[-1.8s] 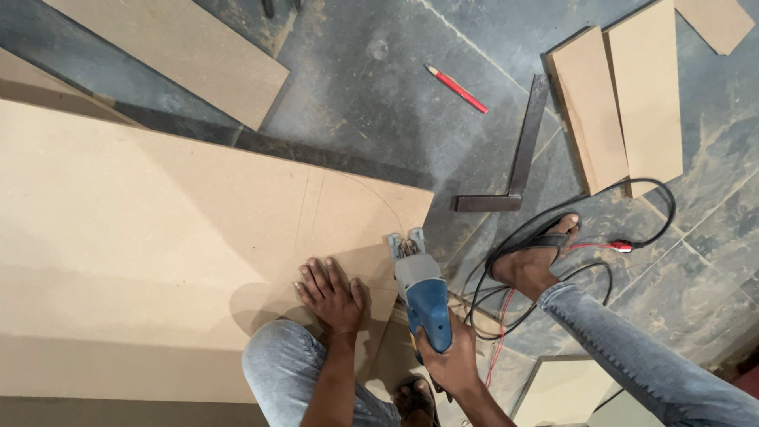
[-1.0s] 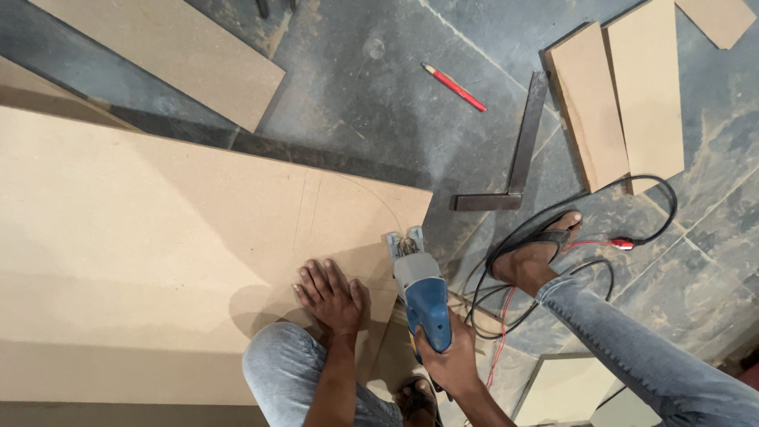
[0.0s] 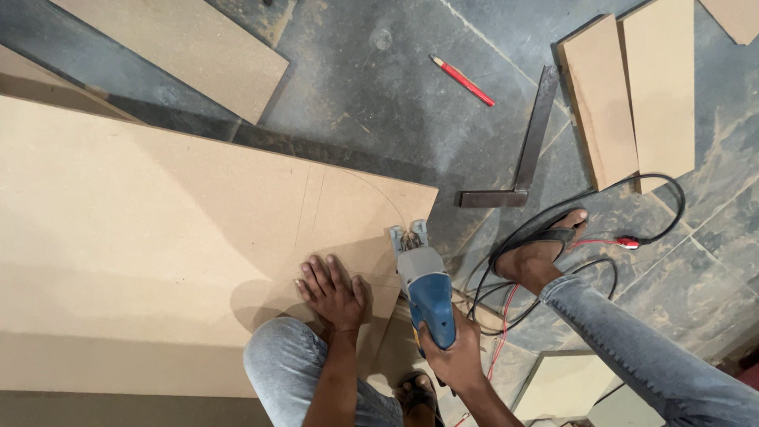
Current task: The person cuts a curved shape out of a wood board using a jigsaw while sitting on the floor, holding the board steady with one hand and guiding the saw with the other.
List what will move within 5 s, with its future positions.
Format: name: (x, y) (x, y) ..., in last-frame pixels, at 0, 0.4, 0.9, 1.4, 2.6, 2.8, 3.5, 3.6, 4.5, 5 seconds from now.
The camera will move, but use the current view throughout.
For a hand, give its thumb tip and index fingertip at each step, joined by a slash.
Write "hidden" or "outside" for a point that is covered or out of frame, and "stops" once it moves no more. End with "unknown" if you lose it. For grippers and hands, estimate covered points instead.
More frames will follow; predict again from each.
blue and grey corded jigsaw: (427, 286) (426, 283) (428, 282) (429, 280) (428, 276) (428, 276) (429, 271) stops
right hand: (423, 325)/(427, 308) (424, 323)/(427, 307) (425, 322)/(427, 306) (425, 319)/(428, 303) (427, 315)/(430, 302) (427, 314)/(430, 302) (428, 311)/(431, 303) (428, 311)/(431, 302) (430, 307)/(436, 297) (431, 307)/(436, 293)

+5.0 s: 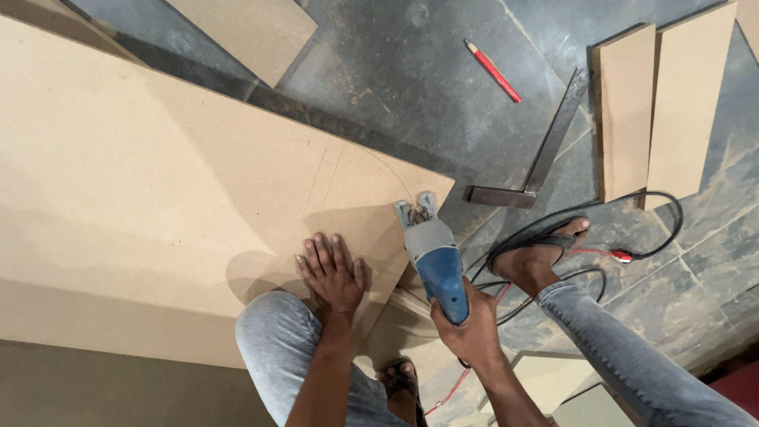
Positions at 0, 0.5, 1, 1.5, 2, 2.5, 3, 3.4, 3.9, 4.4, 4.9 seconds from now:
blue and grey corded jigsaw: (438, 259) (438, 256) (437, 254) (437, 252) (437, 249) (437, 248) stops

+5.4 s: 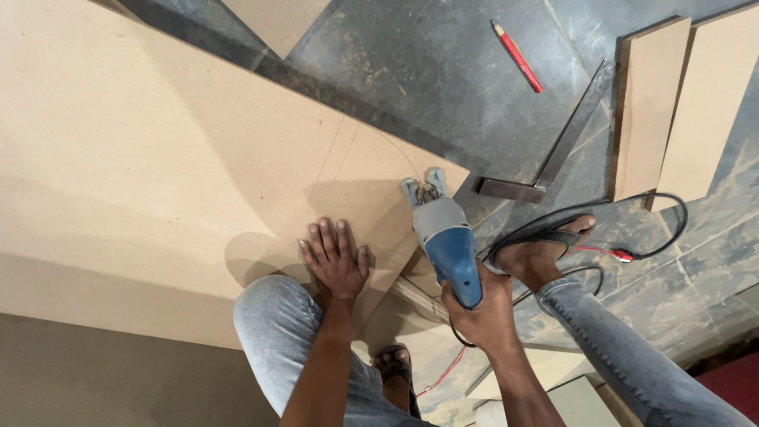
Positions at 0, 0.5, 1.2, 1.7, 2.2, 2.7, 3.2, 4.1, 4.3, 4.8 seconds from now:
right hand: (445, 283)/(452, 273) (446, 282)/(452, 272) (449, 281)/(456, 272) (449, 281)/(456, 269) (450, 279)/(457, 270) (450, 278)/(456, 268) (451, 277)/(457, 266) (452, 275)/(459, 262) stops

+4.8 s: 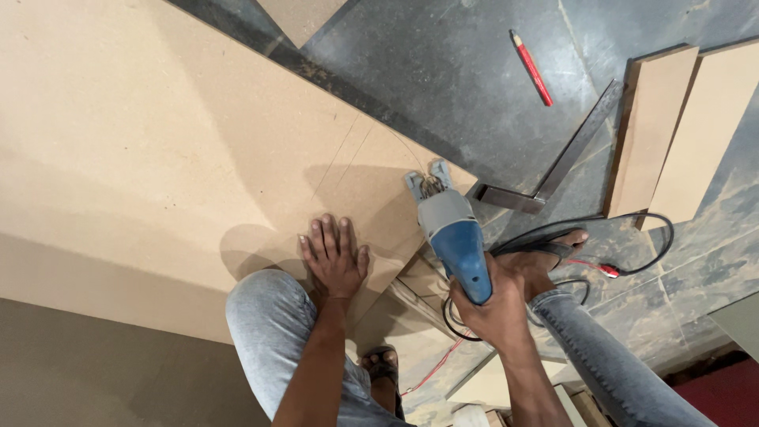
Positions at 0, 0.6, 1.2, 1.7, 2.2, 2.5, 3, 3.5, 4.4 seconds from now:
left hand: (363, 245)/(344, 220) (364, 243)/(344, 218) (321, 208)/(290, 183) (322, 207)/(291, 183) stops

